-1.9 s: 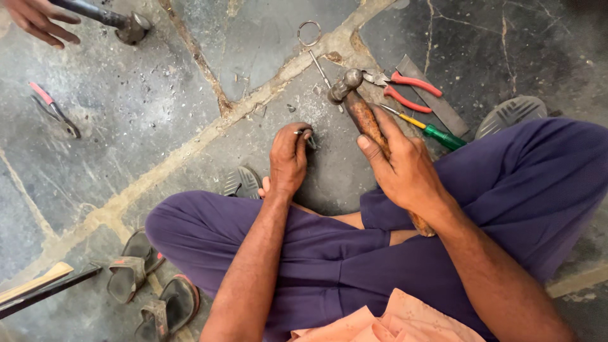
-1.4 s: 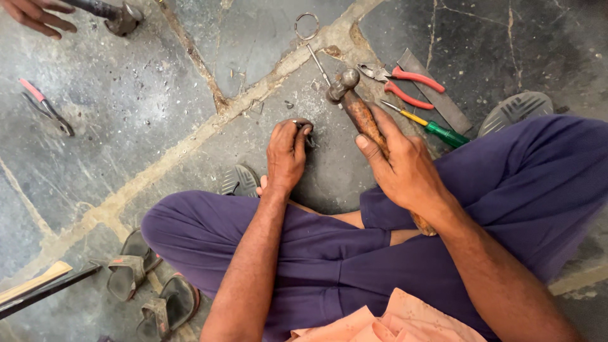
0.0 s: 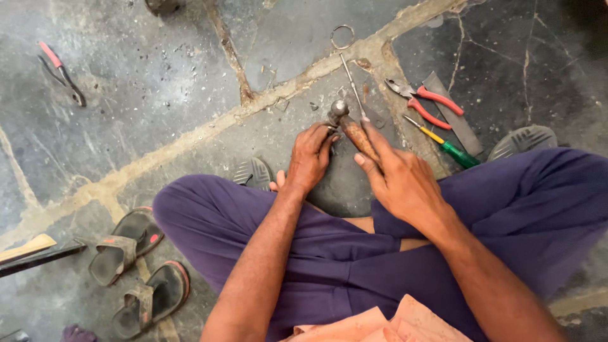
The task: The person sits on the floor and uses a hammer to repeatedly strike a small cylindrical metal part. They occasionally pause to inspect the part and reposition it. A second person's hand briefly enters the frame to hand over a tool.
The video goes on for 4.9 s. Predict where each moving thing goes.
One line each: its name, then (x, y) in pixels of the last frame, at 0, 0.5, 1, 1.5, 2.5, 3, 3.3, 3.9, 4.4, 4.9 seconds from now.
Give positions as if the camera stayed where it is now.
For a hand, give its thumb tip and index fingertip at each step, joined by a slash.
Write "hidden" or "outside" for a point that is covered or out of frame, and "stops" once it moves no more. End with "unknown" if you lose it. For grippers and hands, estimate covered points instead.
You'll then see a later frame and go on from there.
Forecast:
wooden-handled ball-peen hammer: (367, 147) (421, 142) (413, 144) (390, 138) (377, 151) (394, 142) (394, 143) (396, 154) (387, 141) (403, 141)
cylindrical metal part: (332, 141) (331, 145) (333, 145) (332, 145) (330, 148) (333, 150) (334, 151) (332, 153) (331, 146) (328, 129)
thin metal punch rod: (331, 128) (329, 130) (330, 131) (328, 131) (328, 134) (328, 139) (330, 140) (331, 142) (329, 132) (326, 127)
left hand: (334, 136)/(332, 128) (333, 136)/(332, 131) (335, 138)/(333, 134) (333, 139)/(333, 135) (332, 142)/(331, 139) (336, 147)/(333, 144) (335, 148)/(334, 144) (333, 146)/(332, 141) (332, 140)/(325, 141) (327, 113)/(321, 113)
right hand: (360, 156)/(367, 115) (402, 153)/(429, 104) (396, 158)/(420, 108) (380, 153)/(394, 109) (370, 165)/(380, 121) (386, 153)/(398, 112) (385, 154)/(397, 113) (381, 164)/(398, 115) (378, 154)/(389, 117) (392, 149)/(403, 115)

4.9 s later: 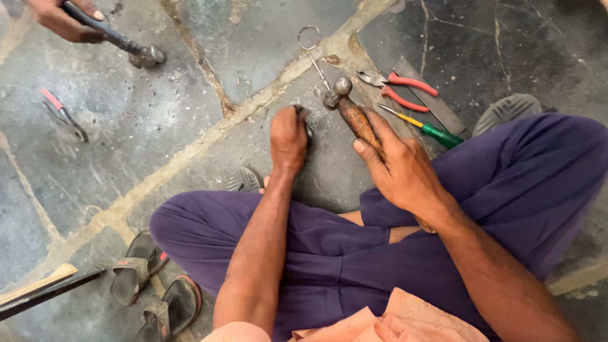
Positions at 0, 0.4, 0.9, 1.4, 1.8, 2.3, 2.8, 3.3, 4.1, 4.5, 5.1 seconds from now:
wooden-handled ball-peen hammer: (368, 133) (370, 130) (373, 132) (362, 136) (343, 149) (346, 138) (377, 123) (357, 137) (372, 123) (368, 129) (368, 131)
cylindrical metal part: (307, 128) (309, 136) (308, 135) (308, 132) (306, 134) (305, 132) (310, 137) (311, 141) (313, 143) (314, 143) (309, 138)
thin metal punch rod: (302, 127) (299, 124) (295, 122) (304, 123) (302, 123) (300, 122) (301, 127) (305, 129) (307, 129) (307, 130) (291, 122)
left hand: (304, 112)/(298, 112) (308, 128)/(305, 124) (302, 122)/(301, 119) (308, 126)/(307, 118) (305, 129)/(305, 117) (304, 127)/(301, 121) (307, 129)/(306, 126) (310, 132)/(310, 128) (311, 134)/(309, 130) (312, 133)/(310, 130) (300, 123)/(299, 122)
right hand: (356, 142)/(366, 106) (359, 139)/(366, 104) (362, 141)/(370, 106) (354, 148)/(362, 110) (335, 161)/(337, 115) (339, 154)/(347, 110) (366, 130)/(379, 96) (349, 149)/(359, 103) (360, 133)/(374, 94) (356, 140)/(370, 99) (357, 141)/(370, 100)

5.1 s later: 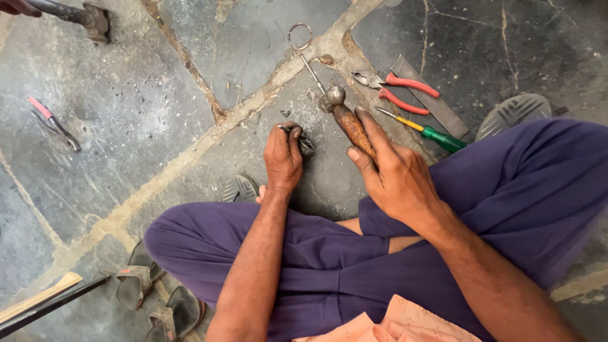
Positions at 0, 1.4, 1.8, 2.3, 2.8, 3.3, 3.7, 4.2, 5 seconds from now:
wooden-handled ball-peen hammer: (362, 141) (364, 134) (328, 137) (303, 144) (205, 152) (227, 170) (390, 189) (422, 131) (260, 163)
cylindrical metal part: (305, 143) (310, 133) (309, 131) (308, 130) (308, 129) (307, 129) (311, 140) (298, 162) (206, 203)
thin metal punch rod: (286, 128) (293, 117) (293, 112) (292, 113) (302, 114) (303, 109) (303, 105) (304, 100) (304, 100)
left hand: (295, 129)/(294, 128) (307, 123)/(306, 119) (308, 119)/(306, 117) (307, 118)/(305, 115) (309, 119)/(301, 119) (308, 123)/(301, 123) (329, 141)/(295, 116) (326, 167)/(293, 143) (242, 194)/(179, 186)
right hand: (351, 152)/(363, 108) (354, 150)/(365, 107) (350, 147)/(360, 106) (348, 149)/(359, 109) (305, 139)/(306, 86) (316, 143)/(316, 100) (397, 109)/(404, 81) (410, 100)/(432, 56) (415, 118)/(438, 60)

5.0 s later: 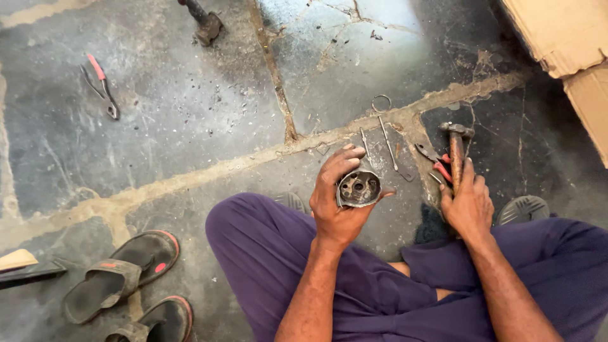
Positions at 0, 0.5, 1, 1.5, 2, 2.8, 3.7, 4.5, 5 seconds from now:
wooden-handled ball-peen hammer: (457, 166) (445, 170) (460, 165) (442, 148) stops
cylindrical metal part: (359, 188) (326, 180) (298, 173) (340, 159) (342, 159) (324, 162) (359, 164) (362, 164) (355, 167)
thin metal punch rod: (366, 147) (366, 147) (366, 147) (366, 147) (386, 181) (377, 172) (399, 171) (372, 170) (368, 176)
left hand: (395, 191)/(355, 164) (370, 185)/(320, 151) (272, 158)/(297, 156) (319, 149)/(354, 147) (319, 153)/(352, 150) (303, 158)/(329, 155) (339, 155)/(365, 160) (338, 156)/(363, 159) (337, 156)/(361, 158)
right hand: (443, 191)/(471, 158) (444, 193)/(479, 162) (444, 185)/(478, 158) (381, 185)/(376, 163) (398, 191)/(406, 174) (387, 189)/(390, 185) (388, 174)/(401, 162) (371, 175)/(379, 160) (474, 161)/(510, 146)

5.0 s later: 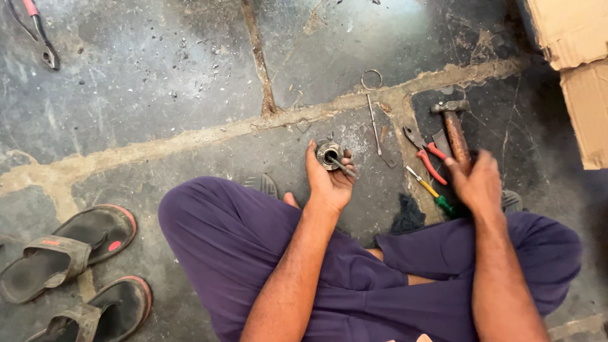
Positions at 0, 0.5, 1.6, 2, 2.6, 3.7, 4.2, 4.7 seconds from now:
wooden-handled ball-peen hammer: (461, 152) (461, 152) (473, 152) (453, 155) (475, 173) (422, 199) (423, 207) (411, 211)
cylindrical metal part: (330, 156) (343, 164) (349, 178) stops
thin metal punch rod: (342, 166) (363, 188) (364, 170) (370, 170) (359, 168) hidden (360, 169) hidden
left hand: (310, 142)/(336, 146) (325, 148)/(354, 158) (347, 175)/(355, 165) (364, 178)/(371, 165) (360, 175)/(361, 165) stops
right hand: (447, 159)/(481, 147) (356, 200)/(356, 165) (429, 156)/(440, 144) (422, 163)/(448, 153) (449, 191)/(449, 178) (398, 232)/(416, 189) (398, 234)/(420, 193) (391, 236)/(404, 193)

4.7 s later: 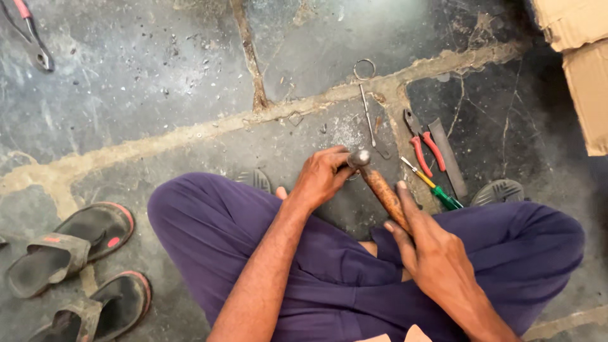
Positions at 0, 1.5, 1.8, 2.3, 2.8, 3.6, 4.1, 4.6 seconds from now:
wooden-handled ball-peen hammer: (389, 201) (422, 163) (421, 163) (421, 163) (421, 164) (418, 166) stops
cylindrical metal part: (351, 173) (322, 145) (318, 143) (313, 143) (318, 144) (358, 167) stops
thin metal punch rod: hidden (312, 164) (310, 166) (310, 168) (300, 150) (331, 152) (348, 149) (355, 158)
left hand: (358, 163)/(359, 156) (292, 125)/(307, 124) (291, 124)/(310, 124) (290, 120)/(313, 125) (296, 124)/(303, 125) (330, 140)/(337, 132) (355, 148)/(362, 145) (361, 163)/(364, 156)
right hand: (391, 226)/(404, 182) (422, 151)/(415, 142) (419, 152)/(414, 143) (418, 152)/(412, 144) (417, 153)/(411, 143) (414, 155)/(410, 149) stops

